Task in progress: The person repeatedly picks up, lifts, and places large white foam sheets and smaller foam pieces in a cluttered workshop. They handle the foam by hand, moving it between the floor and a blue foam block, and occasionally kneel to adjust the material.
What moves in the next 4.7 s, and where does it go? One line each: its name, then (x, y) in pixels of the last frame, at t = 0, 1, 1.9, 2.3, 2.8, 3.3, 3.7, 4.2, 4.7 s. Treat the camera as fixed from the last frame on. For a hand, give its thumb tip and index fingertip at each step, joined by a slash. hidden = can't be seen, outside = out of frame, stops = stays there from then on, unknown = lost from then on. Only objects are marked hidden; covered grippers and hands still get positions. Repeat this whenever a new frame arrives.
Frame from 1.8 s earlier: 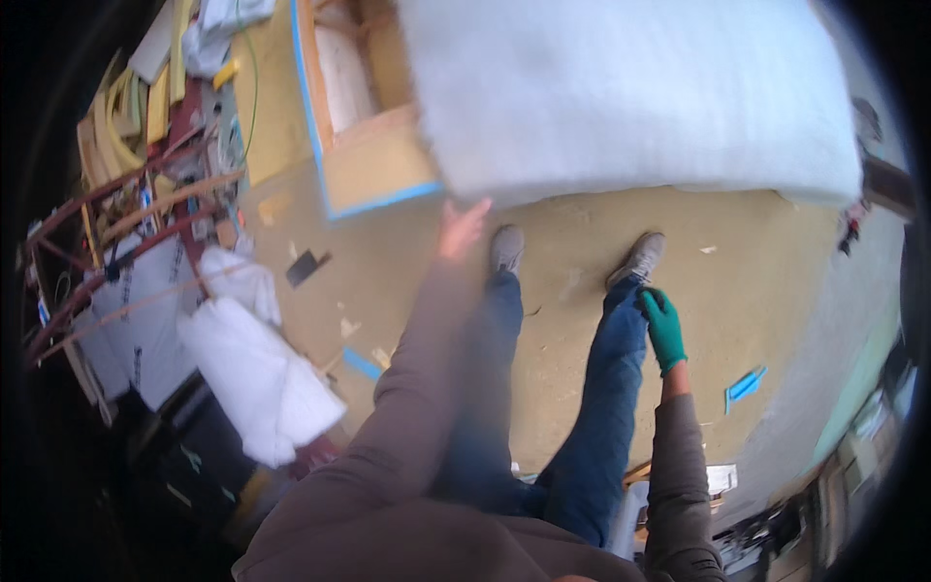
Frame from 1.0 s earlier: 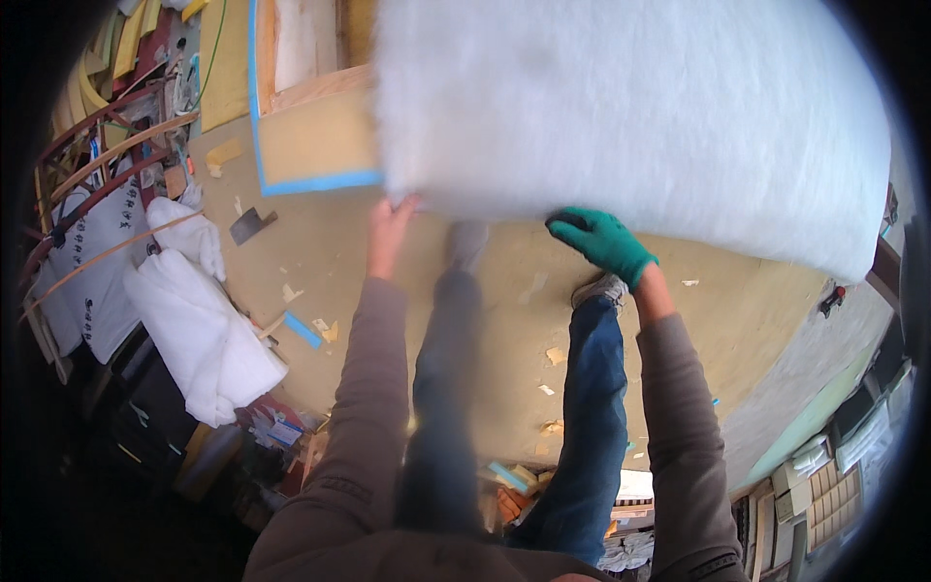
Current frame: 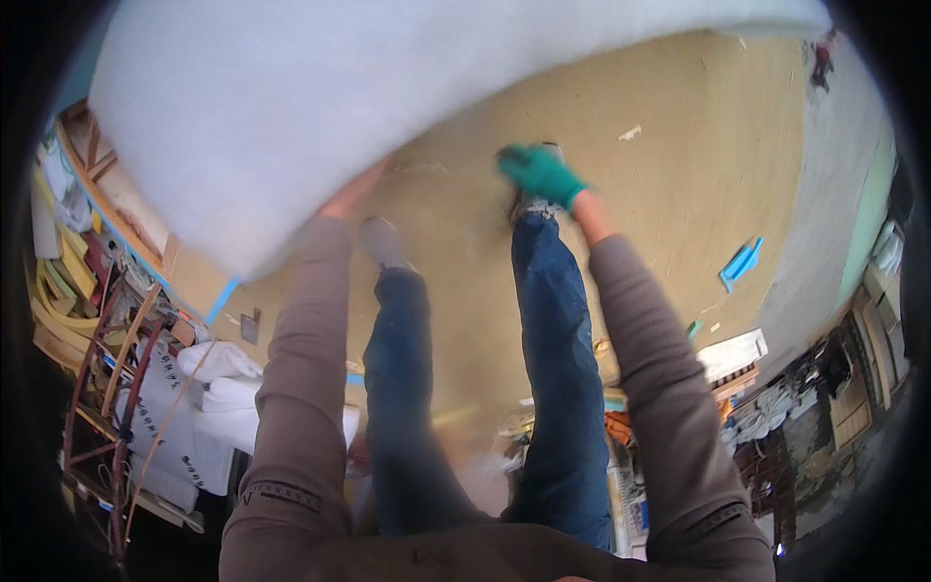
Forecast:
white fiber padding sheet: (349, 65) outside outside outside outside hidden outside outside outside
left hand: (383, 146)/(381, 140) (593, 139)/(583, 116) (195, 187)/(184, 193) outside unknown
right hand: (498, 172)/(503, 156) (627, 220)/(621, 214) outside outside unknown

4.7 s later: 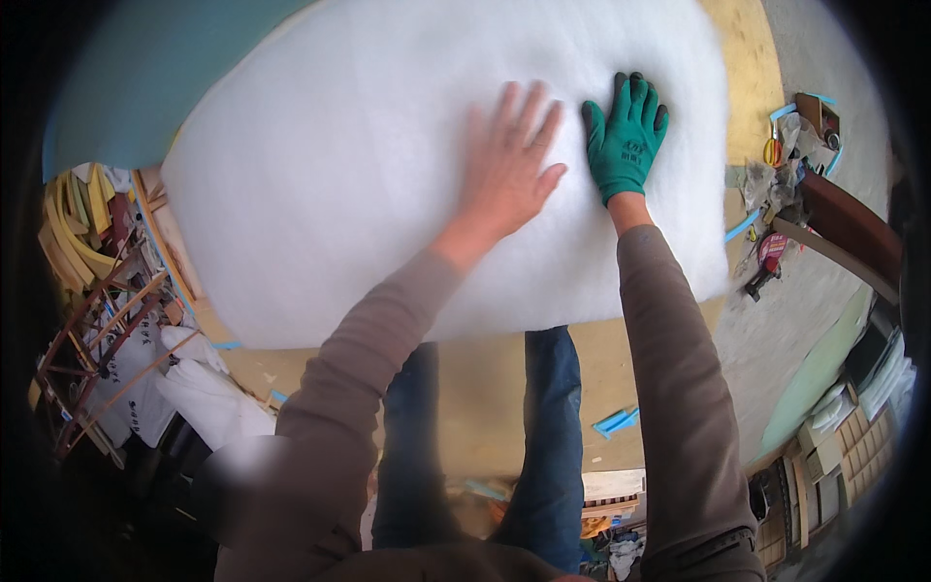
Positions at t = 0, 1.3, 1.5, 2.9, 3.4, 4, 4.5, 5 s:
white fiber padding sheet: (451, 153) (451, 153) (451, 153) (465, 159) (458, 166) (448, 156) (436, 153) (389, 185)
left hand: (561, 166)/(553, 108) (520, 183)/(534, 162) (534, 171)/(538, 161) (513, 159)/(509, 155) (507, 147)/(509, 147) (522, 160)/(532, 159) (529, 162)/(530, 156) (426, 204)/(416, 165)
right hand: (586, 103)/(623, 75) (583, 102)/(620, 74) (584, 100)/(622, 68) (555, 129)/(590, 94) (543, 139)/(593, 91) (551, 135)/(590, 90) (560, 135)/(596, 90) (583, 105)/(634, 70)

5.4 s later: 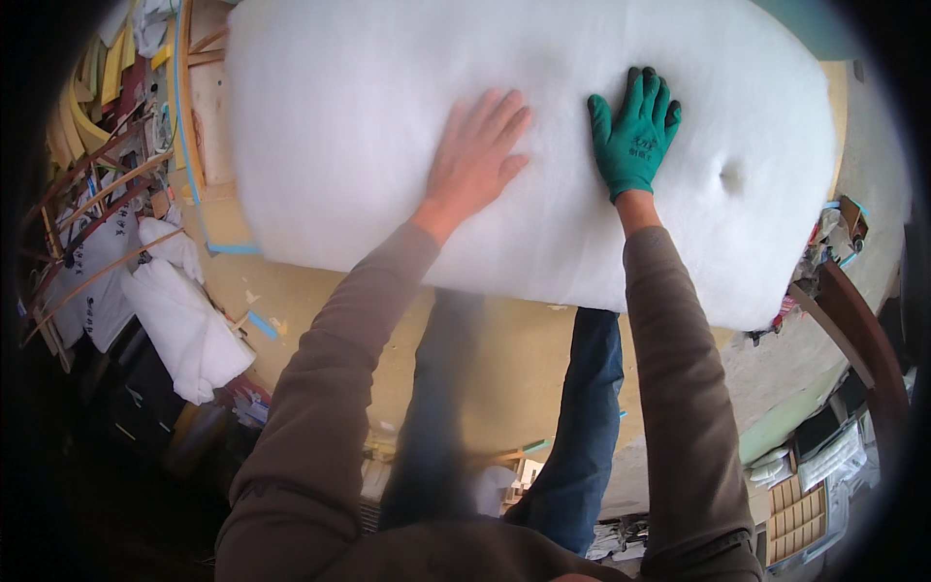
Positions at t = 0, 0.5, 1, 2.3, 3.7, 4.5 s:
white fiber padding sheet: (538, 131) (520, 129) (523, 123) (511, 128) (469, 120) (425, 113)
left hand: (524, 157)/(529, 115) (543, 138)/(533, 117) (534, 124)/(527, 110) (516, 139)/(527, 134) (494, 144)/(507, 105) (349, 157)/(357, 129)
right hand: (595, 100)/(637, 73) (604, 101)/(644, 76) (555, 107)/(604, 81) (558, 106)/(606, 76) (578, 117)/(620, 84) (413, 86)/(448, 44)

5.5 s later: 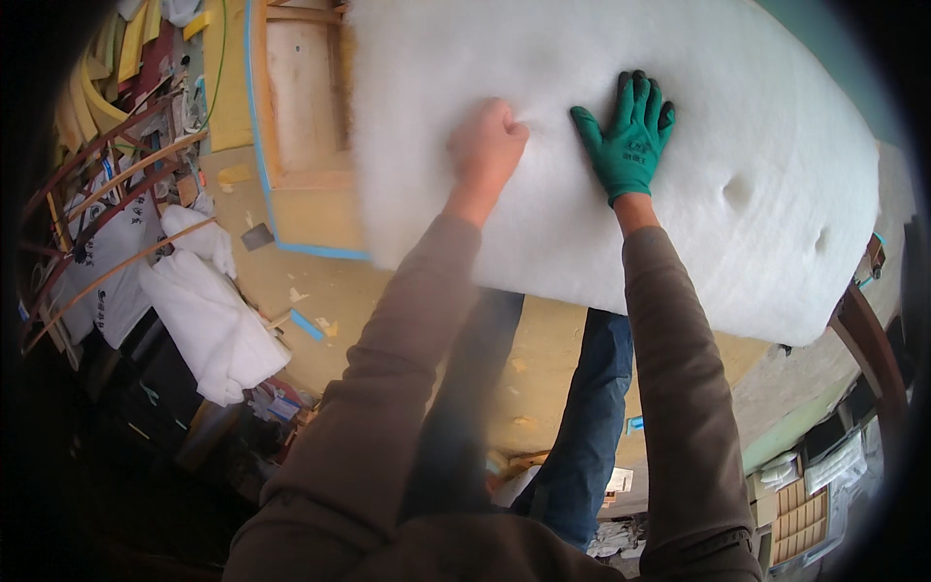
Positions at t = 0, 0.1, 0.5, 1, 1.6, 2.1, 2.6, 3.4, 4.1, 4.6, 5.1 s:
white fiber padding sheet: (596, 138) (598, 142) (601, 140) (598, 143) (596, 146) (585, 134) (595, 148) (633, 163) (592, 144) (586, 141) (618, 133)
left hand: (514, 127)/(505, 127) (508, 130)/(499, 131) (523, 129)/(505, 119) (514, 126)/(508, 118) (503, 139)/(521, 133) (525, 141)/(526, 136) (507, 149)/(529, 133) (515, 150)/(528, 131) (543, 150)/(547, 122) (387, 168)/(363, 151) (403, 170)/(373, 149)
right hand: (576, 110)/(628, 74) (577, 110)/(627, 75) (575, 113)/(629, 72) (558, 122)/(589, 78) (558, 122)/(586, 77) (561, 123)/(591, 78) (556, 122)/(590, 77) (551, 125)/(579, 84) (565, 120)/(589, 78) (580, 116)/(602, 73) (571, 230)/(568, 207)

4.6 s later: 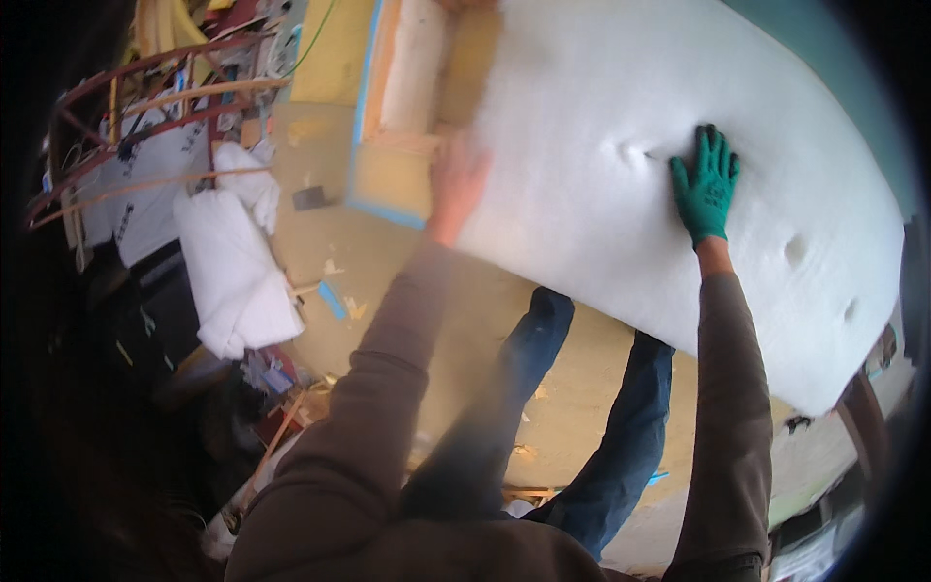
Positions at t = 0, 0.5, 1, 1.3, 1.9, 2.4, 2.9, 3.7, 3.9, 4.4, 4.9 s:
white fiber padding sheet: (676, 182) (700, 182) (647, 195) (621, 210) (632, 226) (844, 194) hidden hidden hidden hidden hidden
wooden sofa frame with blue foam: (618, 124) (618, 124) (585, 141) (579, 160) (596, 175) hidden hidden hidden hidden hidden hidden
left hand: (493, 156)/(471, 134) (501, 165)/(474, 138) (494, 141)/(451, 156) (491, 142)/(445, 153) (476, 151)/(439, 162) (840, 298)/(866, 119) unknown
right hand: (676, 158)/(702, 125) (659, 252)/(659, 233) (590, 250)/(577, 244) (599, 237)/(585, 229) (609, 266)/(590, 255) (664, 279)/(629, 253) (740, 121)/(670, 94) unknown

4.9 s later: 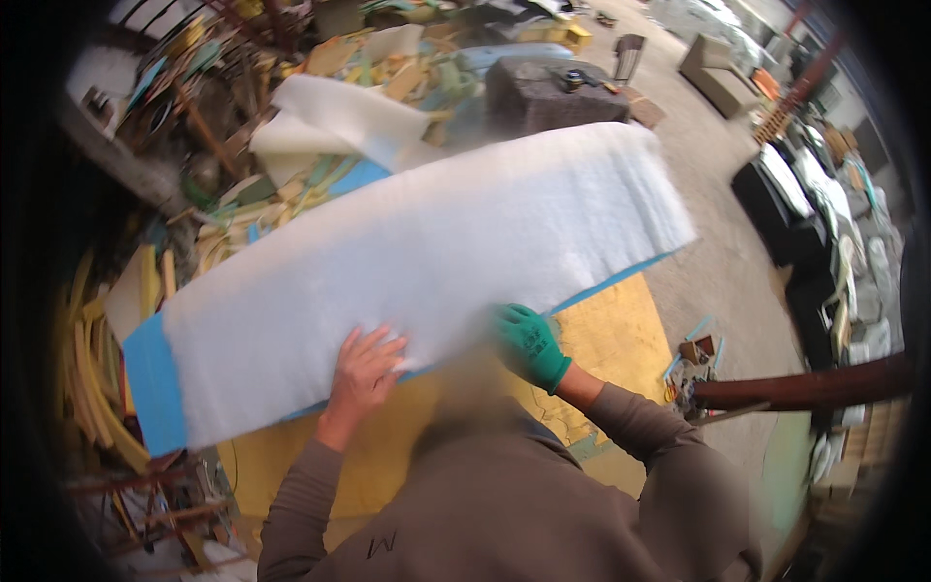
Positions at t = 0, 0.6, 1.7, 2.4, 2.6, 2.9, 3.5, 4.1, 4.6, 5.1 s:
white fiber padding sheet: (429, 262) (453, 255) (353, 220) stops
left hand: (393, 370)/(396, 366) (404, 298)/(401, 284) (450, 528)/(447, 526) (446, 578)/(456, 580) (439, 579)/(446, 578) (388, 575)/(392, 575) (241, 566)/(246, 564) (188, 493)/(195, 496) (180, 471)/(185, 473) (177, 494)/(180, 497)
right hand: (496, 342)/(480, 326) (679, 245)/(692, 242) (541, 365)/(532, 363) (387, 396)/(394, 399) (340, 417)/(346, 418) (257, 465)/(261, 466) (240, 424)/(246, 425) (210, 413)/(215, 417) (224, 423)/(232, 426) (251, 390)/(257, 392)

